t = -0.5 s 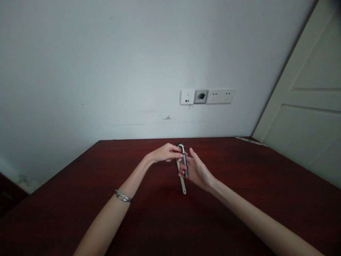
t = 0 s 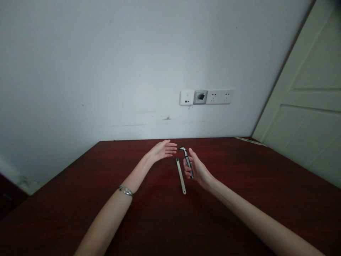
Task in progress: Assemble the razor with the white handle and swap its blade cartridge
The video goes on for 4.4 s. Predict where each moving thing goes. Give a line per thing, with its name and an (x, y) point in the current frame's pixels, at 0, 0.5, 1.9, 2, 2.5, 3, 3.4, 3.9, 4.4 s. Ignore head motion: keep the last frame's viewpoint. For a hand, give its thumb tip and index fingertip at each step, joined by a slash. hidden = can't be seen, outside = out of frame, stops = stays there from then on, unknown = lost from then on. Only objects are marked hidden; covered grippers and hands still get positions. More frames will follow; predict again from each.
left hand: (171, 140)/(177, 146) (178, 140)/(186, 143) (176, 142)/(191, 146) (176, 142)/(191, 147) (176, 142)/(192, 147) (177, 142)/(192, 147) (178, 142)/(192, 148) (172, 156)/(182, 149) (177, 160)/(186, 155)
right hand: (189, 149)/(185, 164) (187, 151)/(182, 166) (181, 157)/(183, 171) (181, 157)/(183, 171) (181, 157)/(184, 171) (182, 157)/(185, 172) stops

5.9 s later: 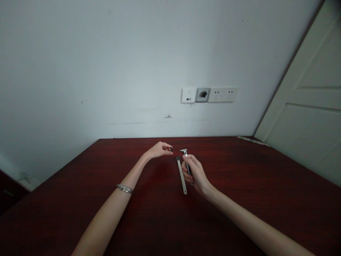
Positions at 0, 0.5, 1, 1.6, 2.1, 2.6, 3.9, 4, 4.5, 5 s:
white and black razor handle: (188, 164) (187, 167) (187, 167) (186, 165) (185, 145) (183, 145) (177, 137) (176, 132) (170, 130) (171, 135)
teal and black blade cartridge: (170, 149) (166, 156) (166, 157) (164, 159) stops
white cleaning brush: (182, 176) (182, 176) (182, 176) (182, 176) (182, 176) (182, 176) (178, 174) (179, 169) (193, 131) (199, 126)
left hand: (173, 154)/(174, 150) (169, 160)/(166, 161) (169, 161)/(167, 161) (169, 155)/(164, 152) (183, 155)/(185, 156) (184, 150)/(185, 150) (180, 143)/(180, 143) (179, 138)/(179, 139) (173, 135)/(171, 136) (171, 140)/(171, 139)
right hand: (184, 156)/(186, 162) (183, 157)/(186, 162) (183, 157)/(184, 161) (183, 154)/(181, 159) (186, 137)/(183, 139) (189, 134)/(186, 135) (177, 169)/(178, 171) (179, 163)/(180, 166) (193, 133)/(196, 141) (202, 129)/(198, 126)

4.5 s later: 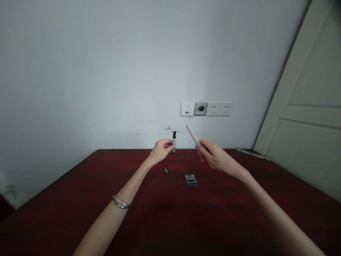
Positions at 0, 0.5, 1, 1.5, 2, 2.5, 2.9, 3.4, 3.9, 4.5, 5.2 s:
white and black razor handle: (174, 142) (175, 147) (178, 152) (180, 155) (181, 156) (179, 156) (177, 155) (178, 155) (177, 154) (176, 154) (174, 154)
white cleaning brush: (199, 145) (206, 140) (199, 146) (201, 144) (199, 149) (198, 149) (197, 147) (194, 147) (196, 147) (198, 147) (201, 142)
left hand: (177, 147)/(175, 148) (175, 152)/(175, 151) (177, 157)/(180, 156) (181, 159)/(181, 159) (182, 159)/(182, 158) (180, 160)/(181, 159) (179, 159)/(179, 158) (179, 160)/(179, 158) (180, 160)/(179, 158) (178, 161)/(177, 159) (176, 160)/(175, 158)
right hand: (197, 146)/(200, 153) (206, 143)/(202, 139) (204, 150)/(193, 144) (204, 149)/(193, 143) (203, 152)/(191, 148) (204, 151)/(193, 147) (203, 151)/(192, 146) (201, 151)/(190, 146) (202, 151)/(192, 145) (205, 150)/(193, 145) (206, 146)/(194, 141)

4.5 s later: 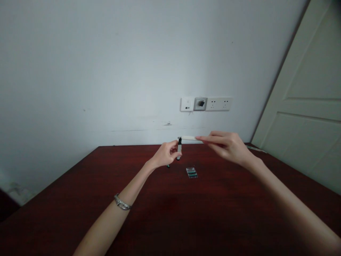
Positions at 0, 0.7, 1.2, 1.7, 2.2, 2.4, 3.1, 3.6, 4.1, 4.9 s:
white cleaning brush: (202, 139) (206, 135) (201, 136) (212, 136) (202, 144) (202, 141) (199, 145) (199, 142) (200, 138) (200, 139)
right hand: (208, 143)/(197, 139) (209, 139)/(198, 134) (207, 139)/(195, 135) (214, 139)/(205, 135) (207, 147)/(196, 143) (206, 146)/(195, 142) (204, 147)/(193, 143) (203, 145)/(193, 142) stops

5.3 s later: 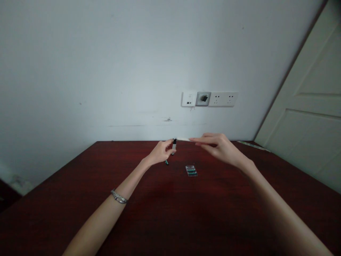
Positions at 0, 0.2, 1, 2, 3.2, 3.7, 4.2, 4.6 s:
white cleaning brush: (197, 142) (198, 137) (190, 145) (195, 135) (192, 140) (186, 148) (193, 142) (194, 141)
left hand: (175, 150)/(175, 149) (175, 150)/(176, 149) (175, 150)/(176, 149) (175, 149)/(174, 147) (175, 149)/(175, 148) (174, 149)/(173, 148) (178, 152)/(176, 145) (181, 154)/(179, 147)
right hand: (200, 144)/(190, 140) (200, 142)/(190, 137) (196, 147)/(184, 141) (197, 141)/(188, 135) (195, 145)/(185, 139) (190, 150)/(181, 145) (193, 142)/(190, 140) (193, 141)/(190, 140)

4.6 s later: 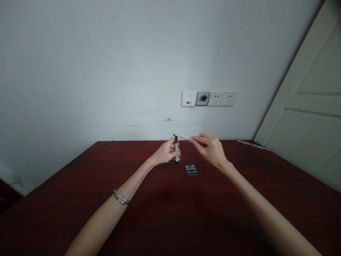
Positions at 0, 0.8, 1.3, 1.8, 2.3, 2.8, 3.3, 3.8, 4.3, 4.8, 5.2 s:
white and black razor handle: (177, 148) (173, 145) (171, 145) (173, 146) (170, 142) (174, 148) stops
white cleaning brush: (192, 141) (197, 138) (197, 138) (200, 137) (206, 137) (191, 145) (191, 142) (193, 145) (193, 146) (194, 143) (191, 142)
left hand: (181, 154)/(178, 147) (176, 151)/(175, 144) (174, 151)/(173, 145) (176, 151)/(175, 146) (174, 148)/(172, 142) (176, 151)/(175, 147) (176, 152)/(177, 147) (176, 153)/(177, 148) (176, 152)/(176, 148) (176, 152)/(176, 148) (179, 154)/(178, 147)
right hand: (191, 141)/(189, 140) (196, 138)/(193, 137) (195, 139)/(193, 139) (198, 138)/(195, 138) (203, 135)/(201, 135) (193, 147)/(185, 144) (195, 145)/(185, 141) (196, 144)/(186, 141) (196, 145)/(186, 142) (196, 144)/(188, 141) (191, 143)/(189, 143)

